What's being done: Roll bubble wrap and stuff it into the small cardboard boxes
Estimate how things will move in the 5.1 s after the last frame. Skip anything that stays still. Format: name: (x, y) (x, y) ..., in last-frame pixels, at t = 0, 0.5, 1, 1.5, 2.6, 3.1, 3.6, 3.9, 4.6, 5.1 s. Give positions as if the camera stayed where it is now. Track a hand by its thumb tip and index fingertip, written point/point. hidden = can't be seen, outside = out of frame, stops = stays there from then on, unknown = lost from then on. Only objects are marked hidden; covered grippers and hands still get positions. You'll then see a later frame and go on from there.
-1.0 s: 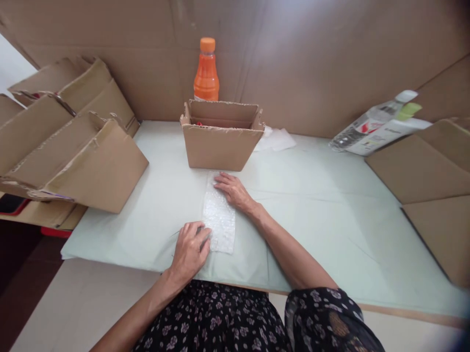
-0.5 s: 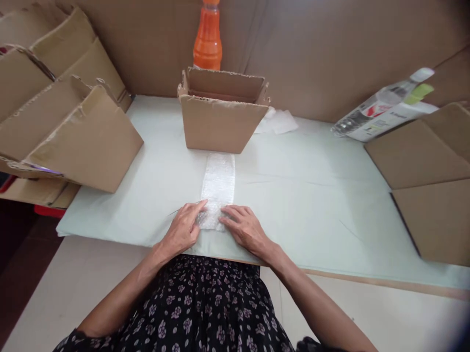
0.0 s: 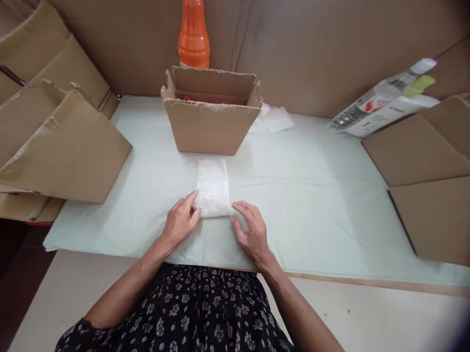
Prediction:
white bubble wrap sheet: (213, 190) (212, 195) (209, 196) (202, 200) (286, 150) (196, 172) (206, 168) hidden hidden hidden
small cardboard box with red snack packets: (211, 114) (211, 114) (211, 114) (211, 114) (214, 121) (201, 157) (194, 156) (193, 156) (372, 183) (412, 156)
left hand: (197, 208)/(199, 192) (201, 218)/(208, 205) (200, 216)/(204, 202) (190, 211)/(184, 195) (188, 136)/(206, 111) (170, 187)/(177, 158) unknown
right hand: (231, 214)/(228, 203) (220, 214)/(214, 211) (220, 215)/(213, 209) (215, 213)/(210, 208) (289, 166)/(290, 158) (210, 169)/(211, 176) (280, 160)/(274, 153) (235, 185)/(237, 165) (347, 221)/(385, 210) (372, 192)/(399, 189)

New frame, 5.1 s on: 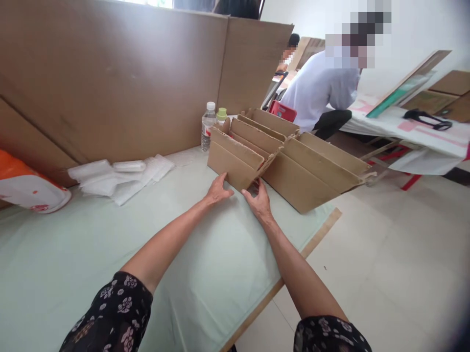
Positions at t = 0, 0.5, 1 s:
right hand: (242, 189)/(255, 176) (240, 193)/(251, 177) (303, 172)/(323, 153)

